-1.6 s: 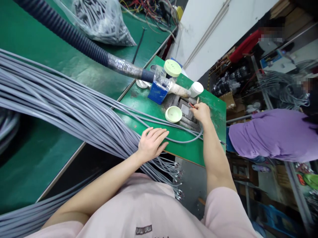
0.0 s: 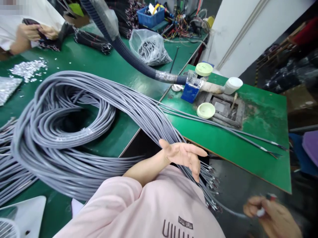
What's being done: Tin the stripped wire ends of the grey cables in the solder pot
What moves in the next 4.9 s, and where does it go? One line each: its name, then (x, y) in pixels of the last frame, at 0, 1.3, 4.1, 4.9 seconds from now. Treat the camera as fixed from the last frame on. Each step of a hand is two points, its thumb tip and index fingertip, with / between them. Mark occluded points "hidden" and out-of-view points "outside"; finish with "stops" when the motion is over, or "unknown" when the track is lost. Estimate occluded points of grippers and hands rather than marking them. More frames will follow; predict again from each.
grey cable with stripped wire ends: (238, 215) (216, 171) hidden hidden
left hand: (179, 135)/(206, 160) (167, 141)/(179, 159) (176, 139)/(201, 152) (211, 157)/(212, 152)
right hand: (262, 197)/(251, 204) (219, 164)/(216, 170) (208, 146)/(205, 148) (217, 166)/(214, 163)

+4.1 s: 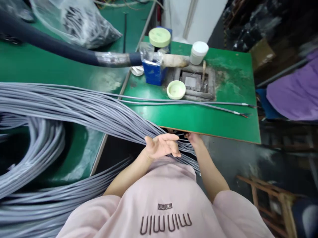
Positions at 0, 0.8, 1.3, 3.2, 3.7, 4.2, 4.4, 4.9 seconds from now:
black cloth: hidden (192, 142) (184, 153) hidden hidden hidden hidden hidden
left hand: (146, 137)/(177, 140) (188, 142)/(189, 135) (190, 154)/(178, 147) (180, 143)/(181, 137) (177, 141)/(178, 135) (182, 143)/(182, 137) (180, 141)/(181, 136) (160, 100)/(160, 97)
right hand: (189, 127)/(187, 129) (198, 146)/(195, 145) (187, 154)/(179, 151) unknown

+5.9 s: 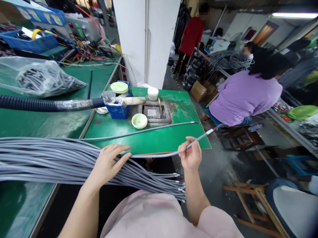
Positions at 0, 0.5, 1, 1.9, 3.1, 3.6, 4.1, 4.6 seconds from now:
grey cable with stripped wire ends: (176, 153) (158, 163) (156, 162) (155, 161) (151, 162) (160, 173) (162, 171) (160, 168)
left hand: (131, 155)/(131, 150) (146, 153)/(147, 150) (138, 148)/(137, 147) (137, 146)/(137, 147) (141, 144)/(138, 146) (157, 159)/(159, 160) (160, 158)/(158, 162) (157, 156)/(154, 160)
right hand: (193, 140)/(185, 138) (154, 168)/(149, 170) (152, 169)/(147, 170) (151, 168)/(146, 170) (149, 167)/(145, 168) (157, 161)/(150, 157) (161, 159)/(158, 159) (159, 157)/(156, 157)

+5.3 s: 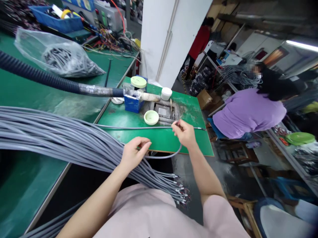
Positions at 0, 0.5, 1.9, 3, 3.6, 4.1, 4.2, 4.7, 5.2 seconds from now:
grey cable with stripped wire ends: (177, 152) (173, 139) (176, 135) (176, 135) (177, 137) (176, 160) (173, 166) (169, 162) (169, 152)
left hand: (150, 143)/(150, 143) (144, 141)/(144, 142) (143, 141)/(143, 142) (143, 141)/(143, 142) (144, 141)/(143, 141) (146, 140)/(147, 142) (152, 143)/(152, 143) (165, 148)/(163, 148) (164, 150)/(163, 145)
right hand: (172, 125)/(173, 129) (156, 114)/(158, 117) (168, 111)/(169, 113) (168, 112)/(168, 113) (169, 112)/(170, 115) (168, 134)/(169, 137) (166, 140)/(167, 143) (165, 147)/(165, 150) (169, 150)/(169, 141)

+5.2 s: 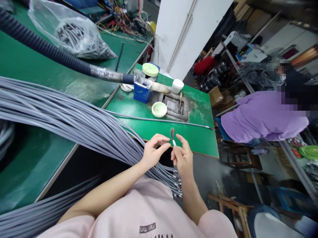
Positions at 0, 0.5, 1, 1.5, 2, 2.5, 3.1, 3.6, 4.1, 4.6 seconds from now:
grey cable with stripped wire ends: (175, 147) (173, 164) (172, 167) (169, 169) (166, 173) (162, 175) (159, 171) (166, 168) (167, 167) (164, 159)
left hand: (170, 144)/(169, 139) (177, 149)/(176, 154) (177, 155)/(176, 160) (178, 158)/(175, 164) (173, 158)/(174, 161) (170, 163)/(169, 169) (162, 158)/(164, 162) (172, 156)/(167, 157) (172, 155)/(167, 157) (161, 135)/(160, 140)
right hand: (175, 145)/(176, 136) (176, 144)/(175, 140) (175, 139)/(173, 144) (175, 138)/(174, 143) (172, 149)/(168, 149) (179, 134)/(180, 140) (164, 144)/(163, 147) (171, 145)/(171, 145) (173, 142)/(172, 145) (161, 153)/(157, 147)

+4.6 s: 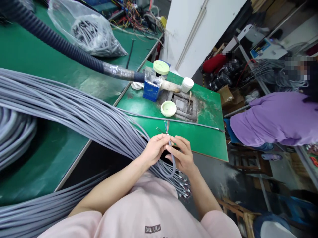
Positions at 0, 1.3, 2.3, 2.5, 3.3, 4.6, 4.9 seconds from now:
grey cable with stripped wire ends: (173, 161) (180, 150) (179, 150) stops
left hand: (171, 136)/(170, 141) (174, 140)/(173, 137) (176, 134)/(173, 135) (176, 134)/(172, 135) (176, 135)/(171, 136) (175, 134)/(171, 134) (171, 131)/(166, 133)
right hand: (170, 154)/(167, 147) (178, 150)/(175, 155) (177, 151)/(174, 156) (176, 151)/(173, 156) stops

